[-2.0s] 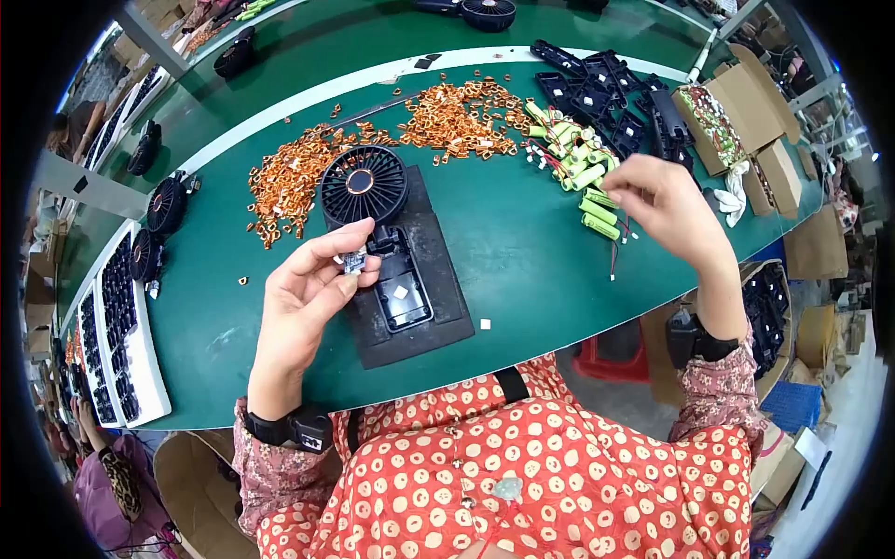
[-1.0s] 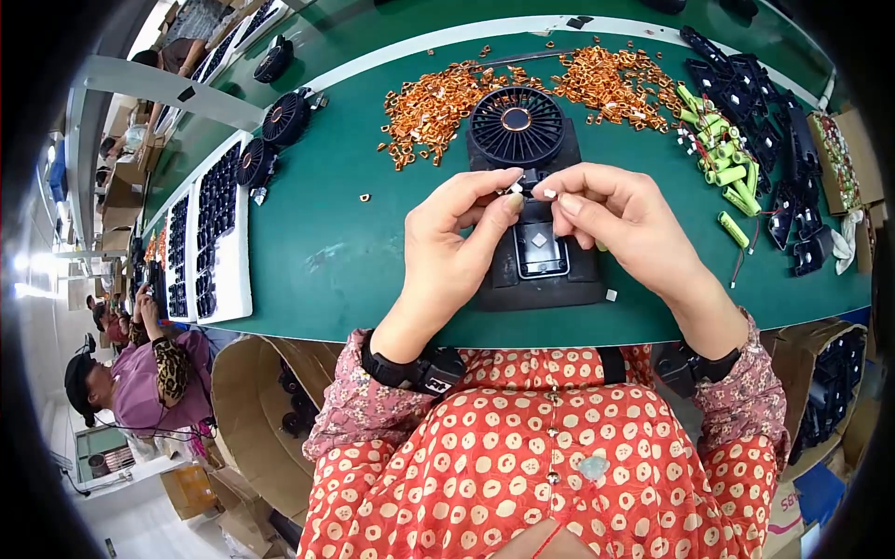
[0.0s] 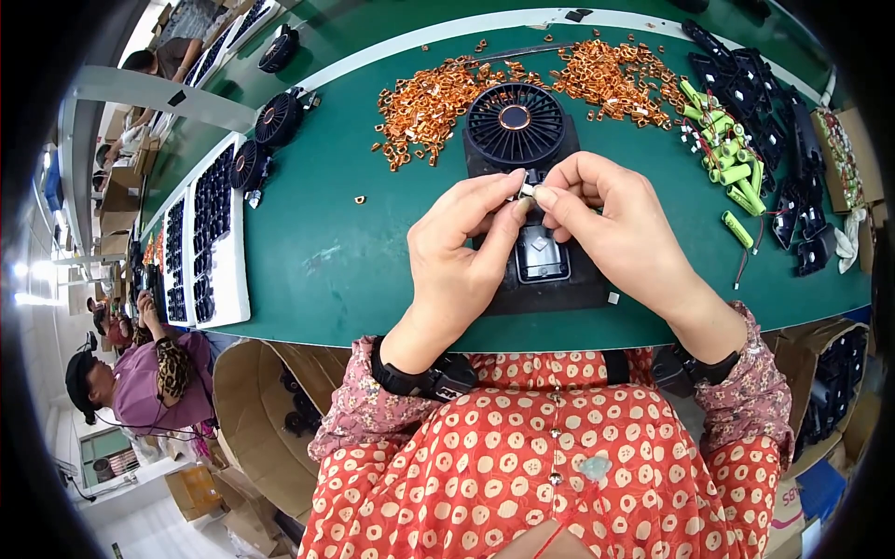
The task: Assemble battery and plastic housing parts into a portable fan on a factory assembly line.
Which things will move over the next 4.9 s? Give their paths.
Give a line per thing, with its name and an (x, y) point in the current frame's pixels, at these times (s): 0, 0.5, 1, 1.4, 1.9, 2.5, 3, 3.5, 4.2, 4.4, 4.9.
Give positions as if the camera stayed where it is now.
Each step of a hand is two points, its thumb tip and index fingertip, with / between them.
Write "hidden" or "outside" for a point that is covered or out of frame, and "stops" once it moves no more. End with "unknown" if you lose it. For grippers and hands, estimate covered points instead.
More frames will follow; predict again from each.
small circuit board: (526, 190) (524, 188) (536, 195) (535, 193) (535, 191) (536, 201) (541, 177) (529, 187) (530, 189) stops
left hand: (520, 205)/(524, 173) (523, 202)/(530, 170) (538, 210)/(549, 171) (538, 207)/(545, 170) (545, 206)/(542, 156) (548, 220)/(543, 137) (508, 216)/(524, 192) (505, 220)/(514, 204) (507, 218)/(512, 203) (507, 220)/(515, 196) (504, 234)/(532, 199)
right hand: (549, 191)/(553, 199) (545, 186)/(545, 198) (557, 189)/(556, 198) (553, 188)/(554, 194) (563, 199)/(562, 192) (566, 203)/(572, 191) (569, 177)/(580, 181) (560, 188)/(572, 190) (563, 191)/(576, 192) (564, 193)/(574, 189) (593, 206)/(591, 194)

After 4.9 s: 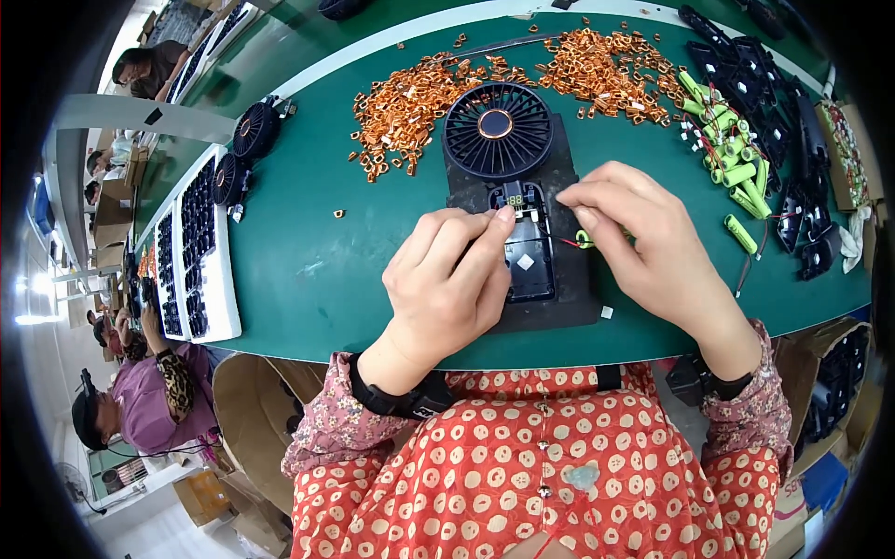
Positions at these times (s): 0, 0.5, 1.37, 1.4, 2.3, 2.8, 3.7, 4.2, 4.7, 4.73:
green battery with wires: (585, 239) (608, 238) (599, 269) (601, 272) (545, 268) (541, 263) (538, 256) (530, 261) stops
left hand: (492, 246)/(519, 211) (491, 251)/(516, 210) (507, 241)/(534, 201) (509, 242)/(535, 200) (527, 248)/(519, 230) (512, 259)/(517, 241) (519, 250)/(516, 229) (515, 247)/(511, 234) (375, 200)/(366, 188) (366, 206)/(358, 196)
right hand: (588, 217)/(585, 203) (613, 252)/(611, 218) (616, 274)/(613, 255) (613, 281)/(612, 258) (543, 300)/(541, 229) (535, 293)/(537, 231) (563, 284)/(551, 226) (549, 284)/(538, 233) (564, 278)/(542, 221) (571, 270)/(551, 218)

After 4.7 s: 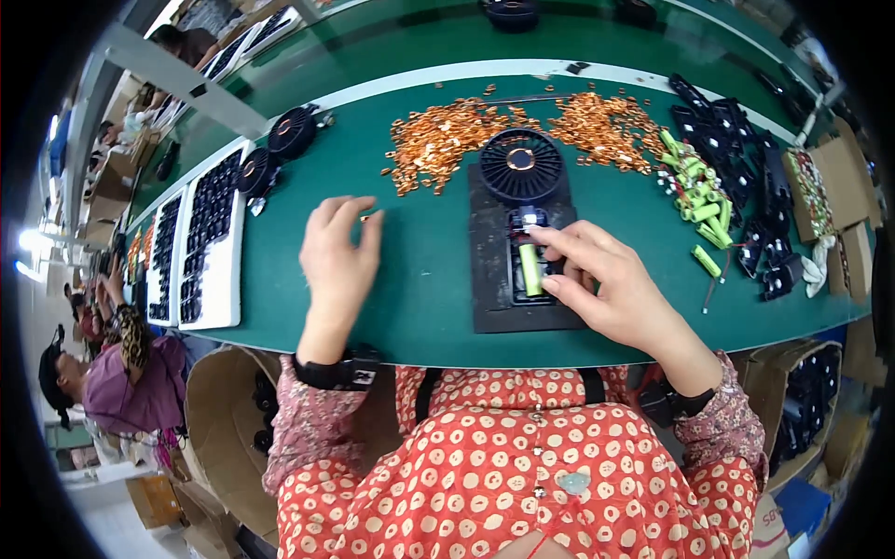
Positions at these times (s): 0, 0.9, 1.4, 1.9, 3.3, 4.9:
small copper loop: (364, 218) (445, 220) (507, 228) stops
left hand: (389, 216)/(384, 206) (448, 228)/(449, 221) (507, 227)/(501, 223) (506, 232)/(496, 223) (495, 223)/(490, 208) (383, 287)/(275, 194)
right hand: (563, 280)/(549, 237) (634, 175)/(638, 168) (582, 223)/(588, 224) (575, 229)/(581, 227) (601, 206)/(595, 208) (549, 219)/(494, 233)

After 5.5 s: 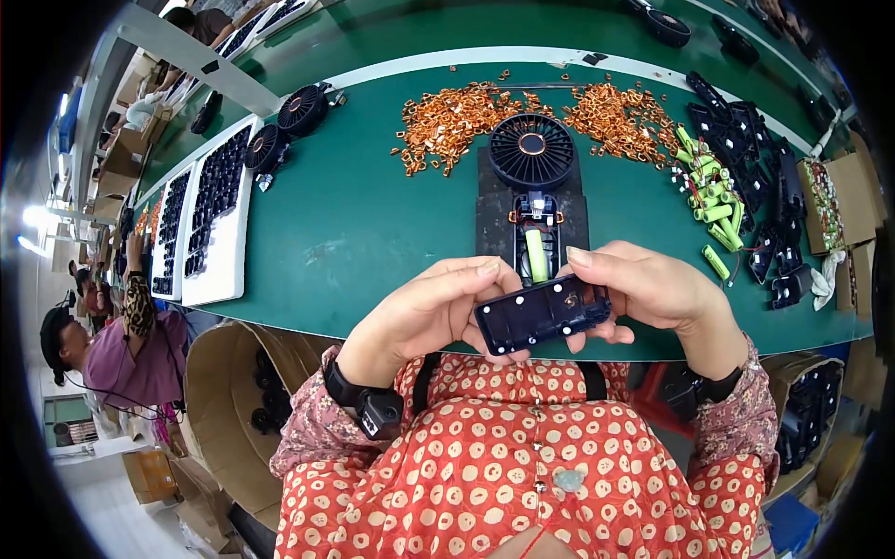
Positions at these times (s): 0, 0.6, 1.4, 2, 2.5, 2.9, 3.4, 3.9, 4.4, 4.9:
navy handle front cover: (543, 313) (522, 238) (536, 231) (530, 233) (514, 224) (504, 217) (504, 217) (506, 200) (525, 198) (523, 199)
left hand: (495, 256)/(526, 290) (533, 261)/(515, 231) (553, 257)/(539, 234) (541, 255)/(530, 226) (517, 246)/(507, 220) (492, 243)/(486, 216) (477, 212)/(497, 209) (478, 204)/(499, 191) (496, 204)/(512, 181) (498, 209)/(512, 184)
right hand: (577, 237)/(565, 315) (666, 149)/(630, 177) (620, 185)/(601, 193) (586, 259)/(574, 244) (576, 238)/(580, 232) (579, 240)/(585, 236) (572, 239)/(579, 228) (575, 248)/(576, 244) (580, 278)/(568, 243) (576, 268)/(565, 242)

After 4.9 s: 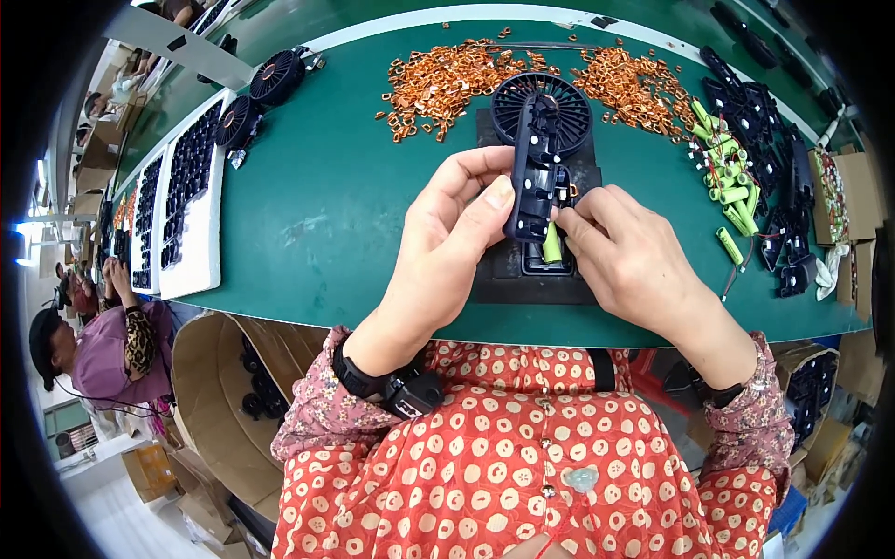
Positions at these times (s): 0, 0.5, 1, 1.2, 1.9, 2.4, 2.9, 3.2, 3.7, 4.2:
round navy fan head: (543, 112) (543, 112) (543, 112) (543, 112) (543, 112) (543, 112) (543, 112) (543, 112) (543, 112) (571, 97)
navy handle back housing: (547, 254) (547, 254) (547, 254) (547, 254) (547, 254) (547, 254) hidden hidden hidden (553, 221)
navy handle front cover: (534, 169) (503, 174) (467, 171) (464, 170) (484, 184) (523, 209) (549, 207) (540, 207) (540, 215) (553, 216)
left hand: (507, 181)/(520, 152) (477, 188)/(493, 156) (449, 188)/(458, 157) (447, 188)/(456, 157) (468, 206)/(473, 170) (525, 239)/(516, 194) (570, 237)/(563, 211) (568, 246)/(554, 211) (538, 250)/(551, 204) (557, 251)/(525, 130)
right hand: (589, 247)/(578, 219) (585, 249)/(583, 222) (570, 252)/(581, 219) (569, 254)/(581, 219) (589, 240)/(584, 212) (615, 208)/(612, 200) (625, 203)/(623, 199) (622, 206)/(621, 203) (564, 185)/(580, 163) (572, 204)/(588, 156)

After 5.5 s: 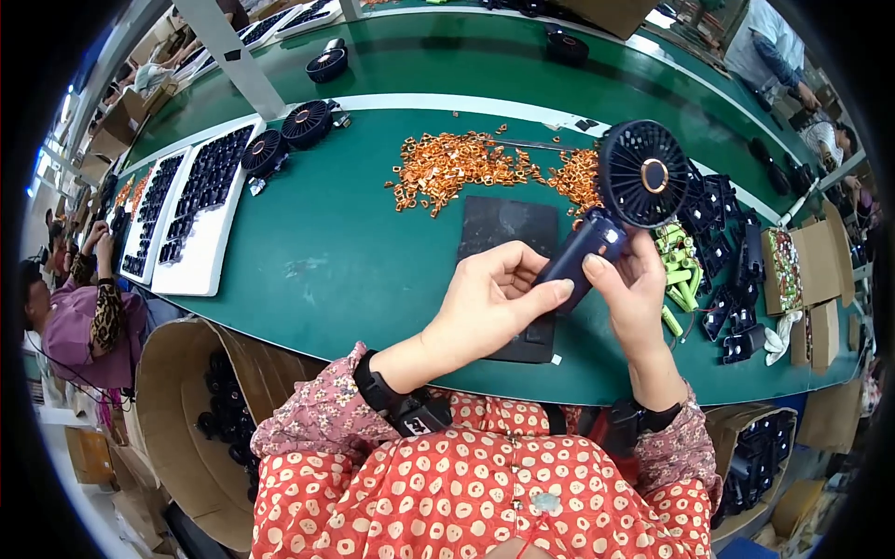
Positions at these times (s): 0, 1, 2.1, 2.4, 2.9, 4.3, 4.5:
round navy fan head: (645, 173) (603, 95) (514, 59) (513, 63) (547, 63) stops
navy handle back housing: (578, 263) (570, 194) (457, 60) (482, 40) (548, 42) stops
navy handle front cover: (579, 260) (573, 194) (458, 56) (483, 37) (548, 41) stops
round navy fan head: (308, 123) (308, 123) (308, 123) (308, 123) (308, 123) (340, 216) (373, 196)
navy handle back housing: (716, 316) hidden hidden hidden hidden (736, 338) (596, 262)
left hand: (570, 286)/(559, 277) (575, 195)/(568, 181) (458, 56)/(453, 63) (488, 39)/(480, 37) (344, 8)/(351, 15) (330, 205)/(338, 189) (349, 184)/(371, 166)
right hand: (588, 258)/(602, 218) (588, 190)/(584, 148) (569, 228)/(562, 211) (573, 230)/(566, 214) (571, 224)/(566, 208) (739, 323)/(745, 320) (611, 305)/(630, 288)

